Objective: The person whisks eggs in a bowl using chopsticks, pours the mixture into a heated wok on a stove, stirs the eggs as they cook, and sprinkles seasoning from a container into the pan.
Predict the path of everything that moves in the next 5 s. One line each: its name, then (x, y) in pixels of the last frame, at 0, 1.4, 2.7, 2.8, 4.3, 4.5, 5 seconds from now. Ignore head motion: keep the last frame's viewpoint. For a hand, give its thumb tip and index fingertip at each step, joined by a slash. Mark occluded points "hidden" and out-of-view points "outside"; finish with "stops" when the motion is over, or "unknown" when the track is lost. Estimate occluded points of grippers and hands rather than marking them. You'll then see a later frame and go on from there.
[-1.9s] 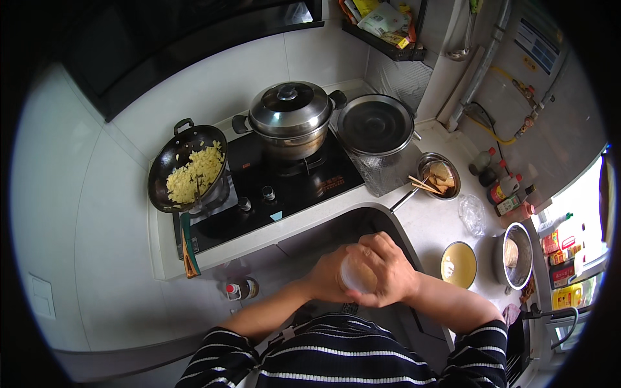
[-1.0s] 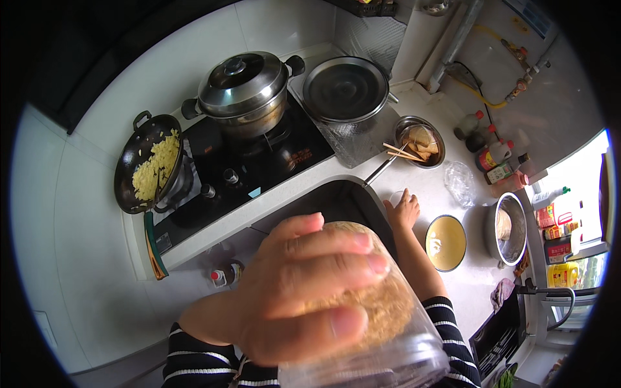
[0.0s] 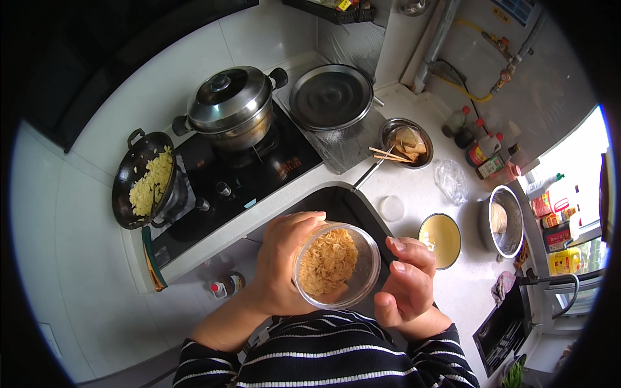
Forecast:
clear plastic seasoning jar: (334, 265) (318, 271) (365, 336) (361, 347) (358, 227) (356, 228) (342, 246)
round translucent jar lid: (391, 209) (391, 209) (391, 209) (391, 209) (389, 208) (388, 210) (351, 239)
left hand: (345, 284)/(316, 217) (328, 275)/(299, 234) (364, 345)/(351, 315) (385, 352)/(356, 339) (357, 246)/(347, 211) (354, 247)/(344, 212) (342, 265)/(336, 225)
right hand: (368, 298)/(391, 262) (294, 319)/(320, 264) outside/(434, 371) outside/(460, 383) (380, 219)/(401, 199) (379, 221)/(400, 199) (350, 262)/(354, 212)

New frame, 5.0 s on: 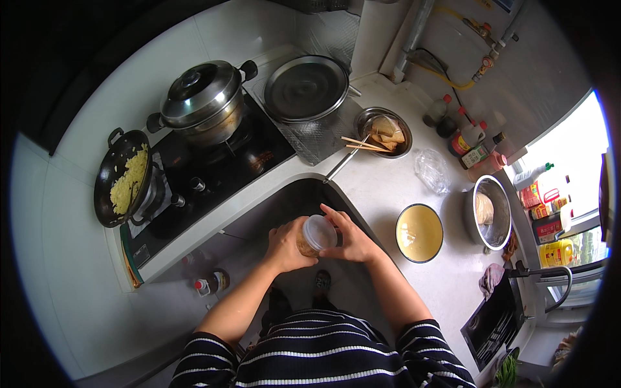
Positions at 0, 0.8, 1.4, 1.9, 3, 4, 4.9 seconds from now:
clear plastic seasoning jar: (311, 240) (295, 252) (299, 250) (290, 213) (308, 131) stops
round translucent jar lid: (319, 232) (298, 250) (301, 252) (290, 207) (309, 120) stops
left hand: (315, 259)/(307, 218) (298, 266)/(285, 231) (305, 265)/(293, 232) (306, 230)/(275, 199) (311, 210)/(304, 187) (114, 272)/(139, 241) (127, 246)/(126, 244)
right hand: (322, 256)/(324, 204) (293, 271)/(299, 216) (293, 269)/(307, 210) (329, 233)/(336, 235) (315, 199)/(295, 200) (186, 206)/(197, 210) (131, 212)/(130, 199)

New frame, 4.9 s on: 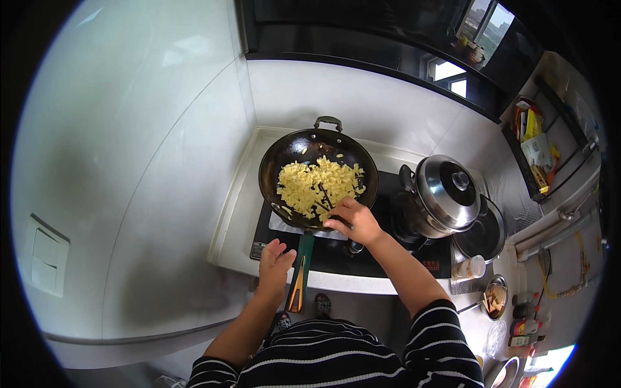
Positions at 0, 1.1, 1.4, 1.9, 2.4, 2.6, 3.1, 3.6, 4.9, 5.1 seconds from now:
pair of dark chopsticks: (328, 201) (341, 199) (338, 198) (332, 173) (385, 174) (340, 189) (379, 163) (308, 181) (378, 172) (358, 186)
left hand: (290, 252)/(276, 240) (315, 260)/(308, 243) (322, 260)/(317, 246) (318, 263)/(313, 251) (317, 265)/(312, 252) (317, 264)/(313, 253) (315, 266)/(312, 254) (315, 261)/(313, 251) (299, 257)/(296, 249) (259, 238)/(255, 235)
right hand: (326, 230)/(330, 215) (335, 192)/(344, 192) (337, 196)/(339, 192) (335, 168)/(336, 169) (382, 168)/(383, 171) (341, 181)/(343, 184) (376, 155)/(382, 162) (319, 170)/(321, 173) (374, 163)/(376, 167) (355, 180)/(357, 182)

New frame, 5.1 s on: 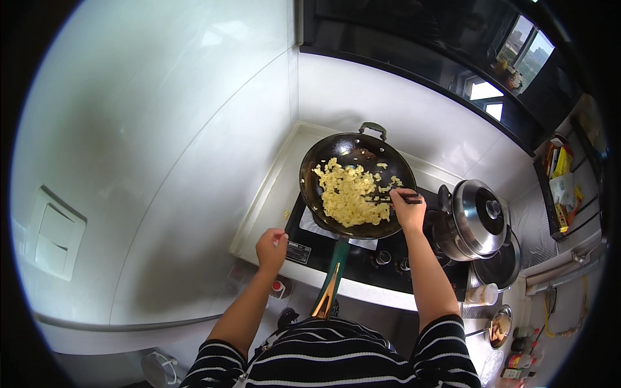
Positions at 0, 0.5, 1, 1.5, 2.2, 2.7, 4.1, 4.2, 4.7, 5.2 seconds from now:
pair of dark chopsticks: (394, 198) (366, 213) (383, 216) (376, 215) (403, 205) (420, 206) (338, 185) (347, 187) (409, 181) (355, 190)
small scrap of cooked egg: (285, 214) (285, 208) (285, 201) (330, 194) hidden hidden hidden hidden hidden hidden
left hand: (288, 236)/(284, 232) (285, 217)/(288, 213) (283, 207)/(281, 202) (324, 198)/(324, 192) (300, 223)/(296, 221) (348, 263)/(342, 261) (351, 270)/(345, 270) stops
right hand: (394, 192)/(395, 193) (369, 210)/(372, 208) (388, 213)/(390, 213) (380, 211)/(381, 210) (399, 201)/(400, 202) (416, 197)/(417, 201) (345, 177)/(345, 178) (350, 179)/(350, 180) (406, 172)/(408, 180) (355, 185)/(358, 192)

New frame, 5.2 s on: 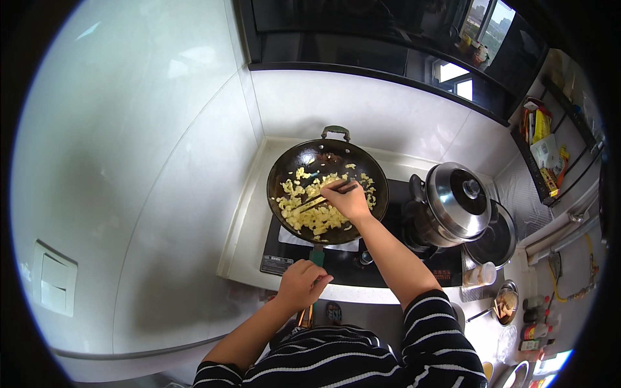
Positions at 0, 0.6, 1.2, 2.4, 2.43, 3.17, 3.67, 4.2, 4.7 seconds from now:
pair of dark chopsticks: (325, 196) (346, 193) (390, 191) (347, 186) (357, 180) (321, 196) (356, 204) (385, 181) (348, 208)
right hand: (324, 191)/(328, 198) (346, 184)/(349, 190) (387, 182)/(388, 188) (355, 175)/(357, 183) (364, 172)/(366, 180) (323, 187)/(324, 192) (354, 200)/(356, 199) (382, 177)/(383, 178) (351, 201)/(353, 201)

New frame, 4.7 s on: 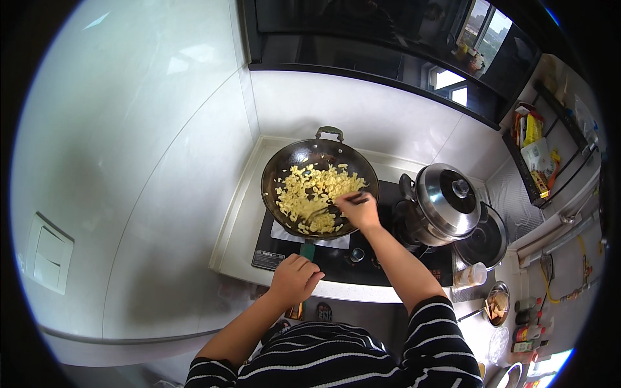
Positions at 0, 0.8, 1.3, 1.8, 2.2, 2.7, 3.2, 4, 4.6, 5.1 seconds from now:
pair of dark chopsticks: (337, 206) (297, 191) (304, 189) (359, 167) (313, 204) (354, 187) (353, 175) (376, 184) (370, 189) (324, 198)
right hand: (340, 198)/(341, 199) (301, 183)/(301, 185) (303, 186)/(304, 187) (355, 162)/(357, 163) (316, 196)/(316, 195) (355, 182)/(356, 181) (355, 168)/(358, 173) (376, 181)/(376, 179) (367, 185)/(369, 184) (326, 193)/(326, 193)

